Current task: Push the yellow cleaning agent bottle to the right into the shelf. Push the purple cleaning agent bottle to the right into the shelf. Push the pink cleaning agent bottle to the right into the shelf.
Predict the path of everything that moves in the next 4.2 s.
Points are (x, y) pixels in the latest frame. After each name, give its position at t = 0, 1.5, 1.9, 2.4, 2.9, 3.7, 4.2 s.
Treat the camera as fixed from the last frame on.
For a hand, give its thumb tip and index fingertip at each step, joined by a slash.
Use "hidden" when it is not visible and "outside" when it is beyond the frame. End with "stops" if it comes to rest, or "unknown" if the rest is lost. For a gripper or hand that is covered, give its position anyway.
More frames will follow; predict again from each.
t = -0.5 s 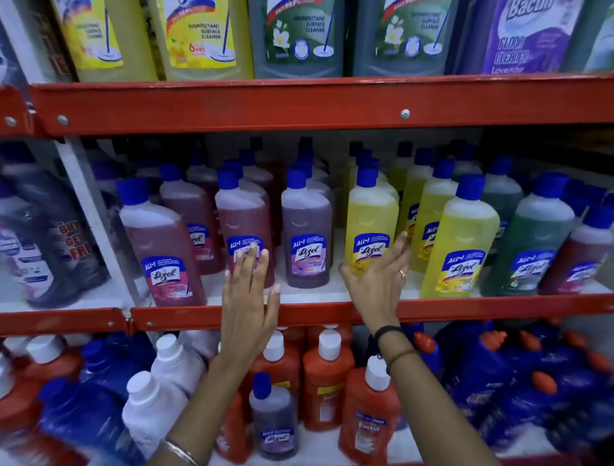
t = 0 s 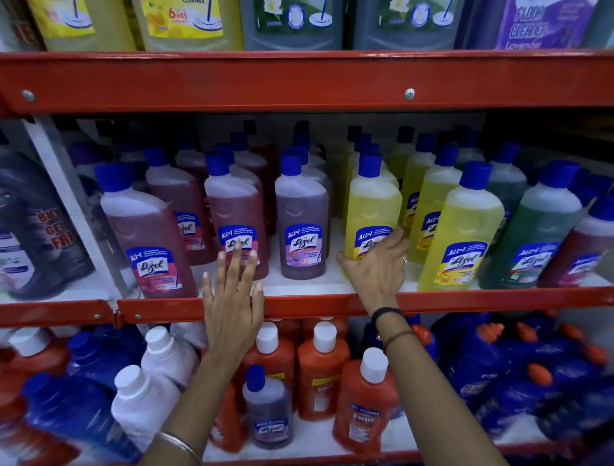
yellow Lizol bottle with blue cap: (371, 215) (382, 234) stops
purple Lizol bottle with blue cap: (302, 221) (304, 219) (309, 230) stops
pink Lizol bottle with blue cap: (236, 220) (236, 220) (236, 220) (236, 220) (240, 218) (233, 234) (230, 238)
left hand: (256, 286)/(250, 254) (250, 300)/(242, 266) (250, 303)/(241, 268) (218, 322)/(207, 289) (199, 328)/(195, 296) (200, 328)/(193, 291) (228, 301)/(206, 256)
right hand: (337, 254)/(398, 230) (275, 249)/(333, 224) (280, 267)/(341, 242) (233, 287)/(267, 253) (208, 245)/(272, 215) (200, 272)/(263, 242) (253, 265)/(238, 266)

